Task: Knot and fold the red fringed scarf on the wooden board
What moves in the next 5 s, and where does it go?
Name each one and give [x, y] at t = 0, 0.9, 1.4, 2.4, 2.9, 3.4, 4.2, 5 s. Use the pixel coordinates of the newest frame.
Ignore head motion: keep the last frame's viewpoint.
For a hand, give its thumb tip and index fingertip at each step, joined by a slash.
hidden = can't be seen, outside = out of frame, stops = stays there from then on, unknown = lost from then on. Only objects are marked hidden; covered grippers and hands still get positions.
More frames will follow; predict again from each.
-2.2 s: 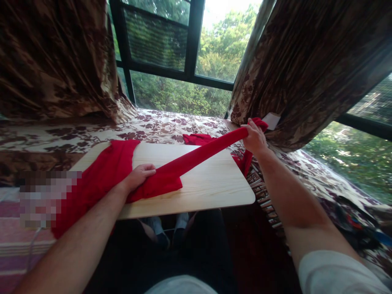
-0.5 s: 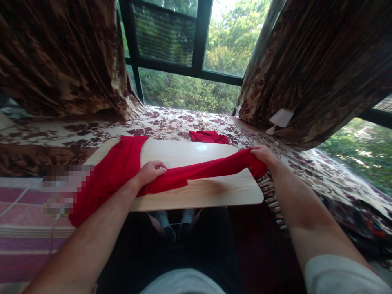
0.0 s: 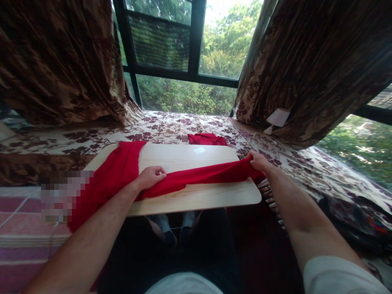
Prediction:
left hand: [167, 175]/[165, 177] [167, 174]/[163, 178] [167, 174]/[162, 178] [168, 175]/[163, 178] [168, 175]/[161, 179] [169, 174]/[157, 179] [169, 173]/[167, 170] [180, 183]/[178, 171]
right hand: [253, 164]/[249, 161] [255, 167]/[253, 164] [262, 169]/[259, 168] [227, 177]/[225, 174] [193, 178]/[192, 176] [201, 173]/[203, 173] [225, 169]/[227, 166] [229, 174]/[226, 172]

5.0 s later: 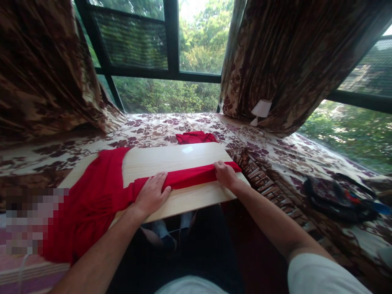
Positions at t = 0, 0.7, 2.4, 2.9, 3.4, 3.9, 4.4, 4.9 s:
right hand: [219, 169]/[216, 168] [240, 159]/[237, 154] unknown

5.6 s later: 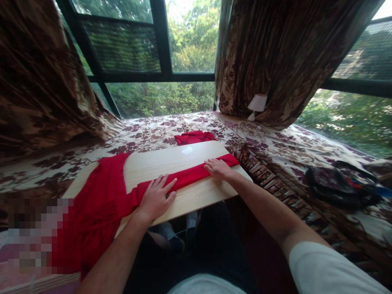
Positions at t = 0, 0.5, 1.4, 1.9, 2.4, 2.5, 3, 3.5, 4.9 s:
red fringed scarf: [186, 176] [185, 177] [187, 169] [152, 176] [154, 185] [155, 185] [162, 186] [169, 183] [184, 179]
left hand: [174, 192]/[177, 179] [174, 192]/[177, 179] [175, 192]/[174, 176] [134, 173]/[150, 167] [139, 173]/[141, 172] [141, 174]/[140, 176] [150, 178]/[145, 184] [154, 183]/[143, 190] [173, 186]/[168, 172]
right hand: [205, 169]/[204, 163] [213, 170]/[213, 166] [201, 147]/[202, 146] [132, 165]/[135, 164] [136, 179]/[140, 178] [137, 180]/[142, 178] [150, 185]/[156, 181] [195, 170]/[199, 168] [204, 183]/[202, 181]

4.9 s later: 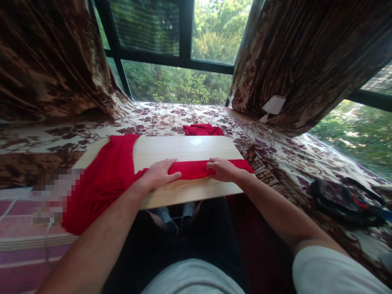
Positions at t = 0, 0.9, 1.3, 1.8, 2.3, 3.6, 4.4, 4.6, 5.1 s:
right hand: [210, 176]/[209, 173] [198, 175]/[196, 167] [195, 176]/[189, 178] [206, 168]/[208, 173] [210, 171]/[208, 167] [221, 170]/[224, 164] [230, 168]/[226, 165] [229, 170]/[226, 170] [213, 168]/[211, 160]

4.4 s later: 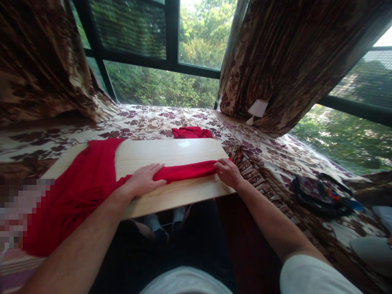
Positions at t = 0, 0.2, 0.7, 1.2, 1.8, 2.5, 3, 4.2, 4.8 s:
red fringed scarf: [183, 171] [183, 172] [182, 172] [180, 173] [184, 172] [185, 161] [155, 167] [150, 176] [150, 173]
left hand: [166, 181]/[163, 164] [166, 181]/[163, 164] [161, 173]/[163, 164] [167, 181]/[164, 164] [168, 182]/[171, 168] [161, 176]/[168, 166] [150, 170]/[155, 155] [139, 169]/[136, 170] [136, 164]/[135, 169]
right hand: [217, 169]/[214, 167] [217, 172]/[215, 172] [201, 171]/[199, 162] [198, 174]/[195, 163] [202, 169]/[203, 166] [197, 149]/[196, 147] unknown

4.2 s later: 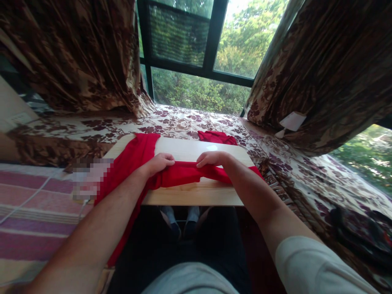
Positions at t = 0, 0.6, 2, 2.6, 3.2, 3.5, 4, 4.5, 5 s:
red fringed scarf: [184, 172] [184, 170] [197, 173] [199, 170] [199, 167] [198, 170] [202, 174] [207, 175] [206, 171]
left hand: [177, 164]/[173, 164] [174, 159]/[172, 163] [187, 162]/[186, 159] [190, 171]/[191, 161] [188, 171]/[192, 161] [188, 171]/[194, 162] [193, 178]/[195, 165] stops
right hand: [197, 170]/[200, 169] [192, 161]/[193, 162] [211, 174]/[210, 173] [208, 173]/[206, 173] [204, 173]/[198, 171] [202, 179]/[201, 180] [211, 183]/[202, 177] [222, 183]/[220, 184] [209, 176]/[214, 175]

